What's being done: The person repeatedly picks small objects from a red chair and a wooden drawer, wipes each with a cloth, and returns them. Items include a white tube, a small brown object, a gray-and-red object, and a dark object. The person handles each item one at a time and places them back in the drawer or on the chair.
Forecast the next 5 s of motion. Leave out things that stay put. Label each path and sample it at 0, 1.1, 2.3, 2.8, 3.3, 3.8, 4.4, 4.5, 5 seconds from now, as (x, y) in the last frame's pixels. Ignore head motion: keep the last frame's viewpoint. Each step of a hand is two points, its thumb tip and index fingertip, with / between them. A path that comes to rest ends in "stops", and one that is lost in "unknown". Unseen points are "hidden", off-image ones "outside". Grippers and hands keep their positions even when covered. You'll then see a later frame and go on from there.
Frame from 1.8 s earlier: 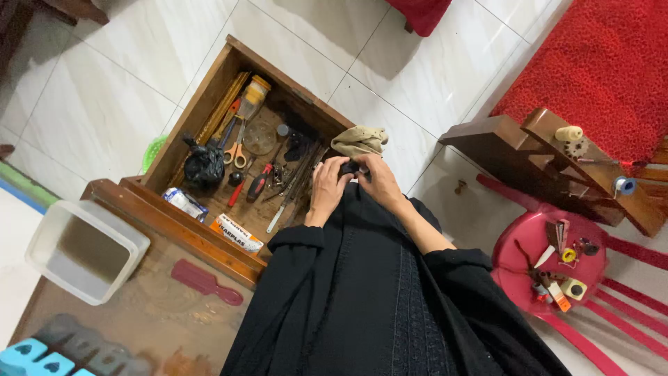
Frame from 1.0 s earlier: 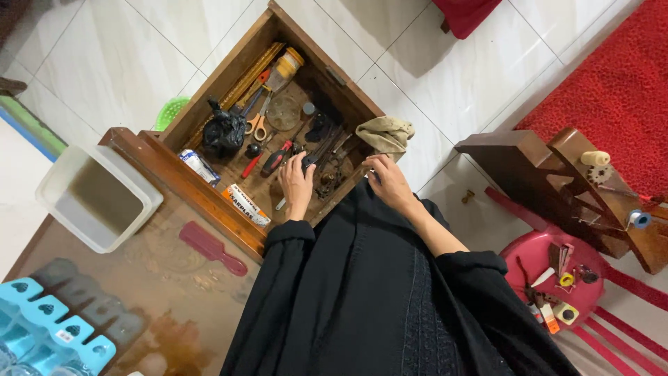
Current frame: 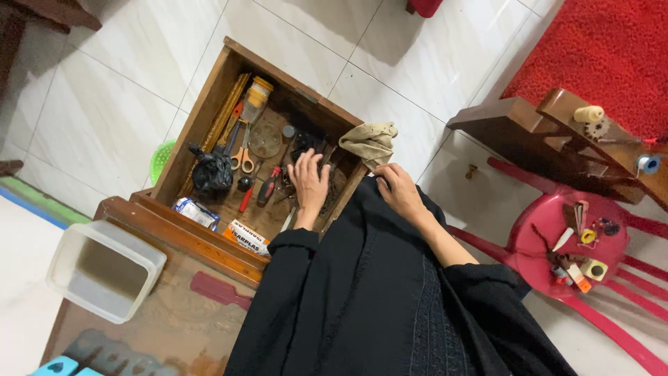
left hand: (329, 164)/(322, 155) (439, 189)/(444, 174) (513, 222)/(524, 208) (521, 219)/(535, 207) (530, 215)/(543, 203) (546, 210)/(557, 196) stops
right hand: (376, 179)/(373, 173) (451, 190)/(456, 177) (508, 219)/(515, 212) (517, 217)/(526, 212) (512, 211)/(523, 204) (521, 197)/(530, 192) (530, 192)/(543, 187) (529, 193)/(544, 187) (532, 196)/(540, 191)

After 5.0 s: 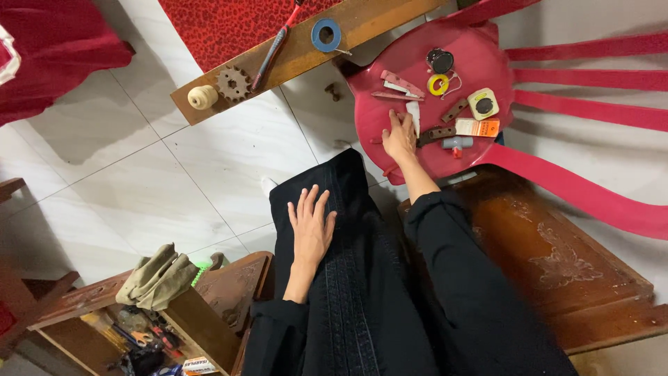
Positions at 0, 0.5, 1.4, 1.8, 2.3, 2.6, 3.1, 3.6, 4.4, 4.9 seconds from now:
small thin brown object: hidden hidden hidden (274, 224) (223, 272) (213, 288) (200, 305) hidden hidden (204, 347)
left hand: (335, 214)/(328, 192) (335, 216)/(329, 195) (311, 201)/(309, 177) (270, 227)/(269, 218) (221, 278)/(221, 271) (209, 299)/(201, 288) (221, 316)/(202, 310) (229, 324)/(210, 319) (224, 336)/(211, 330) (204, 349)/(207, 345)
right hand: (383, 131)/(391, 110) (387, 141)/(393, 125) (339, 182)/(329, 167) (286, 233)/(280, 213) (225, 270)/(224, 262) (211, 286)/(209, 279) (203, 304)/(198, 302) (198, 308)/(195, 306) (207, 328)/(203, 325) (204, 345)/(197, 341)

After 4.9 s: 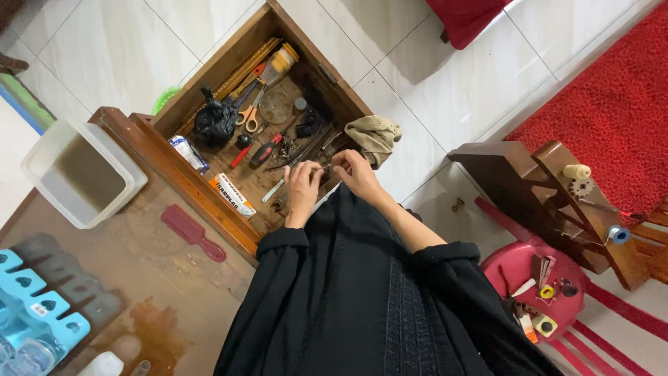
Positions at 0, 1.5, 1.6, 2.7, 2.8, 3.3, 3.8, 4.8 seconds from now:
white tube with orange mark: (524, 287) (524, 287) (524, 287) (524, 287) (524, 287) (524, 287) (524, 287) (532, 265)
left hand: (323, 169)/(321, 168) (400, 182)/(401, 169) (406, 189)/(410, 177) (453, 229)/(467, 221) (456, 232)/(470, 225) (472, 246)/(485, 238) (486, 255)/(500, 248) (500, 260)/(511, 251)
right hand: (333, 168)/(334, 159) (415, 187)/(417, 179) (424, 191)/(426, 183) (474, 235)/(478, 231) (475, 239)/(479, 236) (473, 260)/(479, 258) (477, 263)/(484, 262) (488, 254)/(490, 253)

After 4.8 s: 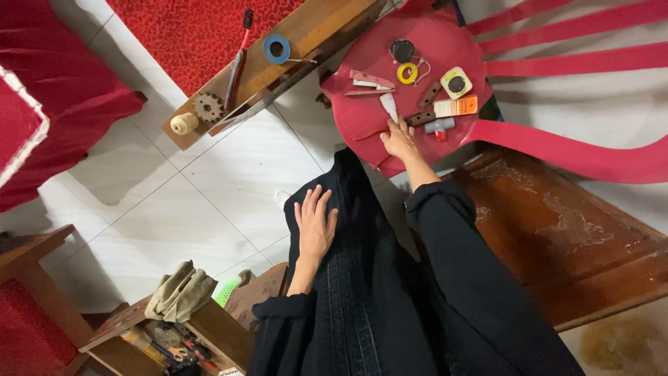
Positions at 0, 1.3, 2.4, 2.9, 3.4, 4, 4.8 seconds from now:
white tube with orange mark: (389, 106) (271, 185) (158, 353) (151, 369) outside (151, 375) (164, 365)
left hand: (338, 210)/(331, 189) (304, 233)/(292, 215) (229, 306)/(209, 301) (225, 302)/(201, 304) (218, 311)/(199, 308) (220, 305)/(200, 302) (218, 311)/(201, 303)
right hand: (380, 133)/(388, 118) (306, 189)/(301, 172) (237, 296)/(223, 290) (224, 310)/(211, 304) (205, 310)/(191, 311) (215, 305)/(199, 309) (221, 295)/(214, 290)

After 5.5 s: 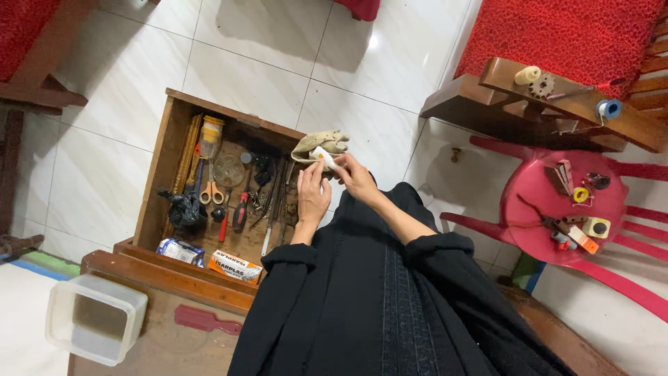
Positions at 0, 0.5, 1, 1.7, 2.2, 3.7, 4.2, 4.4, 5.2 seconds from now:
white tube with orange mark: (325, 158) (327, 158) (344, 157) (357, 153) (342, 170) (355, 171) (346, 170) (340, 173) (266, 206)
left hand: (327, 179)/(324, 159) (325, 180)/(326, 158) (321, 179)/(326, 159) (314, 179)/(315, 168) (326, 178)/(332, 157) (328, 166)/(330, 165) (335, 175)/(334, 163) (336, 181)/(328, 166) (277, 208)/(260, 202)
right hand: (335, 167)/(332, 162) (333, 169)/(335, 166) (340, 164)/(345, 145) (359, 154)/(369, 138) (337, 178)/(337, 158) (357, 183)/(355, 162) (354, 179)/(346, 161) (345, 181)/(335, 166) (328, 194)/(314, 187)

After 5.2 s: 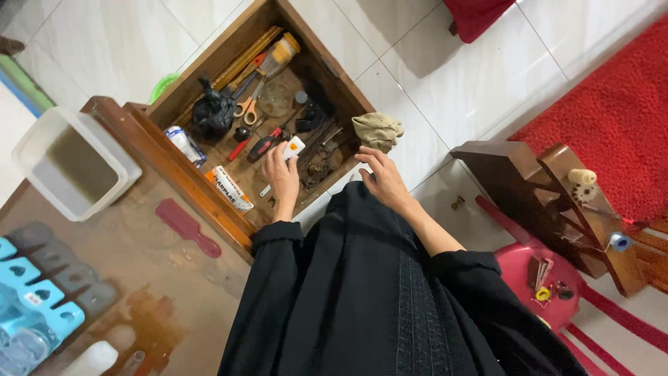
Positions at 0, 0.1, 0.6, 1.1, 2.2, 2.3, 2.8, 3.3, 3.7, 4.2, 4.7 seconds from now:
white tube with orange mark: (292, 148) (283, 148) (265, 138) (258, 131) (270, 113) stops
left hand: (298, 156)/(287, 142) (291, 156)/(279, 141) (271, 146)/(260, 130) (263, 138)/(254, 125) (305, 138)/(295, 117) (317, 138)/(309, 116) (390, 157)/(390, 136) (450, 207)/(462, 189) (471, 232)/(486, 218) (478, 244)/(495, 233) (488, 250)/(505, 239)
right hand: (359, 170)/(352, 155) (357, 171)/(351, 156) (342, 174)/(334, 159) (335, 174)/(331, 160) (351, 172)/(348, 155) (358, 173)/(358, 155) (413, 187)/(422, 172) (462, 221)/(474, 211) (480, 239)/(492, 233) (479, 257)/(489, 253) (474, 260)/(482, 261)

